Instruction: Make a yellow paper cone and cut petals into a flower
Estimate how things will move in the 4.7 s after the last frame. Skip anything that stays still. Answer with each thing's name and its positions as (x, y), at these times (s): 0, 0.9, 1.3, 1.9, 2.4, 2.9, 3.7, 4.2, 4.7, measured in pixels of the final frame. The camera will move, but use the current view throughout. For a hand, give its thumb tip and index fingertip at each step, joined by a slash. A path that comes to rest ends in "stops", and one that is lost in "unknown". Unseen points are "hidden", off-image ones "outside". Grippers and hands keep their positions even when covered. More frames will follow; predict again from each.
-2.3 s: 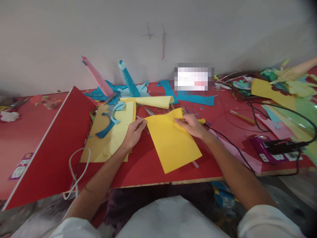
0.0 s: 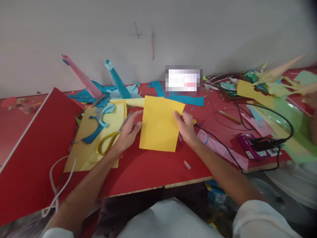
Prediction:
bright yellow paper sheet: (160, 124) (159, 118) (163, 127) (160, 134) (161, 133) (161, 140) (160, 142) (157, 143) (157, 143)
left hand: (143, 122)/(144, 113) (141, 125)/(139, 127) (144, 131)/(149, 118) (147, 134)/(153, 126) (141, 132)/(151, 123) (141, 125)/(140, 111) (140, 122)/(138, 122) (137, 121)/(135, 124) (137, 119)/(135, 123)
right hand: (174, 111)/(182, 121) (168, 117)/(172, 124) (172, 112)/(177, 120) (175, 110)/(181, 119) (175, 110)/(182, 120) (172, 114)/(180, 122) (168, 116)/(176, 124) (168, 118)/(174, 126) (169, 118)/(170, 125)

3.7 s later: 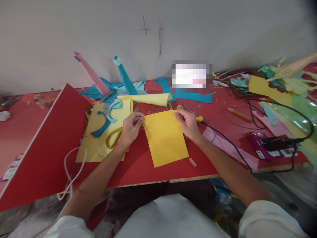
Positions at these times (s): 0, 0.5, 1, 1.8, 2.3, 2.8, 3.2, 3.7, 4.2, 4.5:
bright yellow paper sheet: (165, 138) (163, 138) (162, 138) (166, 131) (165, 134) (165, 135) (162, 136) (171, 124) (167, 130) (168, 129)
left hand: (146, 117)/(144, 118) (144, 116)/(142, 119) (144, 114)/(141, 119) (151, 121)/(147, 125) (149, 119)/(148, 123) (147, 118)/(144, 121) (142, 115)/(142, 120) (159, 138)/(161, 124) (158, 133)/(160, 120) (159, 136)/(164, 128)
right hand: (174, 112)/(182, 120) (175, 113)/(180, 122) (175, 114)/(176, 121) (183, 108)/(188, 120) (180, 110)/(183, 119) (178, 110)/(182, 120) (176, 112)/(179, 121) (191, 101)/(196, 114) (184, 105)/(191, 116) (184, 105)/(191, 116)

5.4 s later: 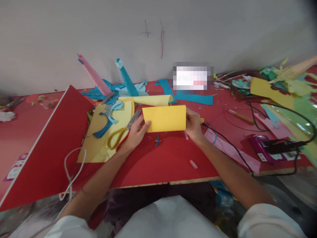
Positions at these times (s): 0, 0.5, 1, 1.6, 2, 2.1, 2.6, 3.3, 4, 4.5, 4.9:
bright yellow paper sheet: (165, 118) (162, 121) (162, 124) (163, 124) (164, 126) (164, 126) (164, 126) (164, 126) (161, 136) (165, 136) (165, 131)
left hand: (151, 121)/(153, 120) (148, 122)/(146, 121) (146, 120)/(146, 115) (147, 120)/(146, 117) (147, 121)/(146, 118) (147, 121)/(146, 118) (148, 121)/(147, 118) (147, 121)/(145, 118) (149, 125)/(148, 122) (150, 123)/(148, 124) (150, 122)/(146, 125)
right hand: (179, 111)/(179, 119) (180, 113)/(173, 106) (172, 116)/(170, 113) (172, 116)/(170, 112) (174, 114)/(172, 112) (174, 115)/(173, 113) (175, 114)/(173, 114) (175, 114)/(173, 114) (165, 131)/(164, 129) (164, 127)/(173, 132) (165, 122)/(176, 128)

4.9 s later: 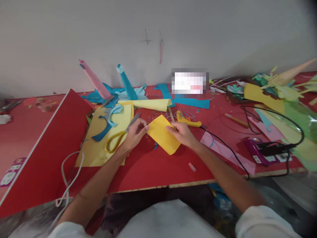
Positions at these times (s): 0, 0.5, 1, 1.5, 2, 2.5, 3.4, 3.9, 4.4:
bright yellow paper sheet: (164, 134) (163, 121) (166, 126) (165, 127) (163, 130) (165, 137) (166, 133) stops
left hand: (150, 125)/(145, 128) (151, 111)/(146, 114) (153, 114)/(149, 120) (153, 115)/(146, 113) (153, 116)/(152, 117) (158, 122)/(158, 121) (155, 117)/(154, 115) (159, 121)/(154, 132) (161, 126)/(157, 132)
right hand: (165, 126)/(175, 131) (165, 113)/(174, 119) (168, 117)/(177, 125) (167, 118)/(178, 125) (162, 122)/(173, 128) (166, 118)/(175, 127) (169, 118)/(173, 125) (173, 115)/(173, 123) (172, 117)/(168, 120)

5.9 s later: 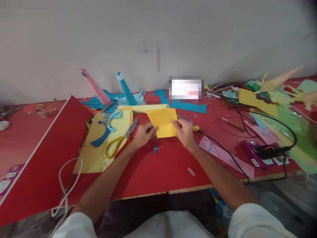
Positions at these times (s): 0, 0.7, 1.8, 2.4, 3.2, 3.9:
bright yellow paper sheet: (163, 122) (162, 123) (161, 113) (162, 113) (164, 116) (158, 110)
left hand: (159, 126)/(154, 134) (158, 127)/(155, 134) (144, 117)/(149, 124) (156, 126)/(155, 128) (159, 128)/(154, 134) (152, 121)/(149, 128)
right hand: (172, 119)/(178, 128) (169, 120)/(179, 129) (174, 117)/(177, 124) (169, 122)/(169, 122) (169, 121)/(172, 132) (171, 119)/(172, 129)

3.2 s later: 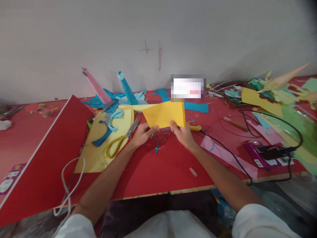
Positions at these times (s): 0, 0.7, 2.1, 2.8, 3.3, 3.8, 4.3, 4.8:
bright yellow paper sheet: (165, 115) (159, 110) (127, 113) (102, 116) (147, 116) (165, 115) (155, 68) (141, 68)
scissors with yellow and red handles: (122, 141) (122, 141) (122, 141) (127, 142) (150, 143) (165, 147) (172, 117) (172, 122)
left hand: (160, 127)/(156, 134) (153, 120)/(150, 127) (120, 125)/(120, 128) (110, 131)/(109, 134) (147, 131)/(146, 137) (158, 131)/(155, 143) (154, 90)/(148, 99) (152, 91)/(145, 95)
right hand: (170, 120)/(173, 132) (173, 119)/(173, 128) (160, 140)/(157, 143) (137, 152)/(134, 153) (142, 153)/(146, 153) (145, 155)/(150, 149) (165, 121)/(167, 128) (173, 128)/(164, 132)

